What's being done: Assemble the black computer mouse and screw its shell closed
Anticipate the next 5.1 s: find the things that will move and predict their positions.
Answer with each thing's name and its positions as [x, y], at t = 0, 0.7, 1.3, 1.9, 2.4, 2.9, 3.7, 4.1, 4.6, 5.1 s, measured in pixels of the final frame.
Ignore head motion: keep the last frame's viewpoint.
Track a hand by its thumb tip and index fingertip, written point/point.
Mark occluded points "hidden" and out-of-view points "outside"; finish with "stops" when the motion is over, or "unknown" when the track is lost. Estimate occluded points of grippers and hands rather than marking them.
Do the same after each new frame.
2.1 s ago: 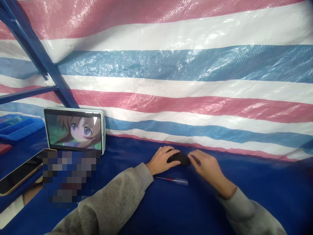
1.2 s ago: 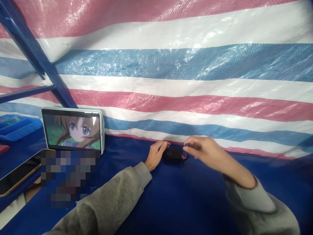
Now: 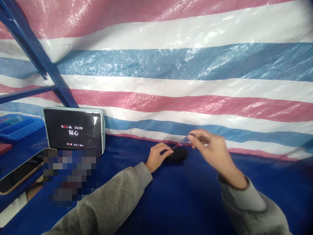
black computer mouse: [176, 154] [176, 154] [177, 156] [176, 156] [177, 156] [181, 159] stops
small screwdriver with clear and red handle: [180, 144] [180, 147] [189, 143] [191, 144] [191, 145] [196, 150] stops
left hand: [173, 151]/[172, 152] [177, 157]/[172, 157] [178, 162]/[181, 153] [176, 161]/[180, 154] [176, 161]/[181, 154] [177, 164]/[184, 155] stops
right hand: [189, 137]/[190, 137] [185, 141]/[183, 140] [196, 135]/[196, 133] [195, 137]/[195, 136] [193, 138]/[193, 138] [198, 140]/[195, 142] [200, 143]/[196, 143] [200, 143]/[195, 142] [196, 141]/[194, 143] [199, 143]/[194, 140]

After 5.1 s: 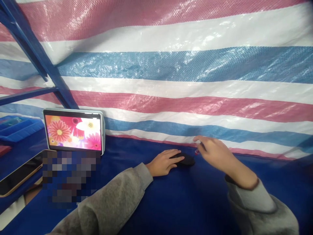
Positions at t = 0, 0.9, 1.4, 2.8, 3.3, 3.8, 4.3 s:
right hand: [199, 143]/[194, 141] [201, 145]/[195, 142] [196, 140]/[196, 138] [195, 141]/[195, 143] stops

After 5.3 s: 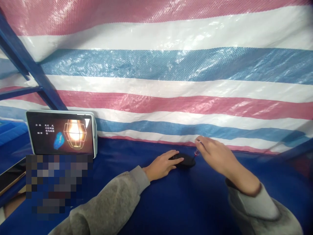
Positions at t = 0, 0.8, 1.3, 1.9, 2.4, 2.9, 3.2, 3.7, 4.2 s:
right hand: [197, 141]/[199, 147] [194, 144]/[196, 147] [199, 145]/[196, 147] [198, 143]/[193, 140] [199, 144]/[196, 140] [195, 145]/[195, 146] [193, 143]/[197, 147] [197, 143]/[197, 145] [200, 146]/[197, 148]

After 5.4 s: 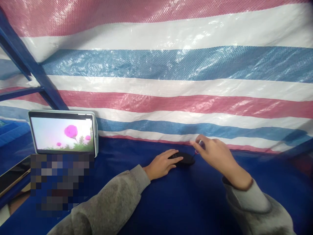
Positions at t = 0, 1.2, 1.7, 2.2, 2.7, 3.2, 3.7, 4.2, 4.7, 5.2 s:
black computer mouse: [182, 159] [178, 159] [180, 159] [180, 159] [180, 159] [180, 159] [179, 158] [180, 158] [176, 156] [176, 156]
small screwdriver with clear and red handle: [197, 150] [175, 179] [175, 179] [175, 179] [175, 179] [175, 179] [175, 179] [175, 179] [175, 178] [183, 146]
left hand: [176, 166]/[184, 158] [173, 153]/[177, 153] [172, 156]/[176, 152] [172, 157]/[176, 153] [172, 156]/[175, 153] [173, 156]/[176, 153] [175, 158]/[176, 149] [176, 161]/[179, 151] [176, 159]/[178, 149] [177, 161]/[179, 151]
right hand: [193, 142]/[197, 144] [183, 164]/[180, 160] [181, 163]/[181, 152] [182, 163]/[181, 152] [182, 164]/[181, 152] [182, 164]/[181, 152] [183, 163]/[181, 150] [186, 158]/[184, 151] [182, 177]/[180, 175] [192, 146]/[189, 146]

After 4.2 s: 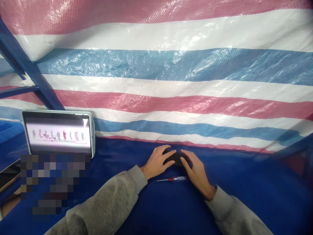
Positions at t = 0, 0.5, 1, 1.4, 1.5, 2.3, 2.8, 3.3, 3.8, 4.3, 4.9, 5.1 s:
small screwdriver with clear and red handle: [172, 179] [172, 179] [181, 146] [190, 146] [190, 148] [191, 150] stops
left hand: [174, 162]/[176, 151] [174, 160]/[175, 149] [175, 161]/[176, 152] [176, 164]/[179, 156] stops
right hand: [183, 158]/[181, 151] [180, 177]/[177, 175] [189, 146]/[186, 146] [194, 144]/[193, 147] [193, 145]/[191, 148] [190, 142]/[188, 140] [196, 146]/[185, 140] [192, 144]/[184, 142] [196, 146]/[184, 139] [196, 145]/[184, 138] [195, 145]/[185, 138] [194, 142]/[184, 138]

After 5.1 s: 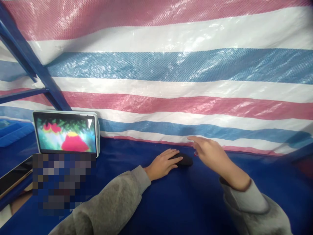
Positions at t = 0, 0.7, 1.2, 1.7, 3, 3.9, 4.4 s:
small screwdriver with clear and red handle: [196, 152] [195, 152] [195, 152] [195, 152] [195, 151] [197, 149] [184, 172]
left hand: [178, 166]/[184, 158] [178, 166]/[183, 158] [178, 166]/[184, 158] [178, 166]/[183, 158] [178, 166]/[183, 158] [178, 166]/[183, 158] [176, 163]/[180, 153]
right hand: [198, 143]/[188, 138] [198, 145]/[189, 138] [197, 144]/[189, 138] [197, 145]/[189, 138] [198, 145]/[190, 139] [200, 142]/[191, 137] [191, 168]/[180, 165]

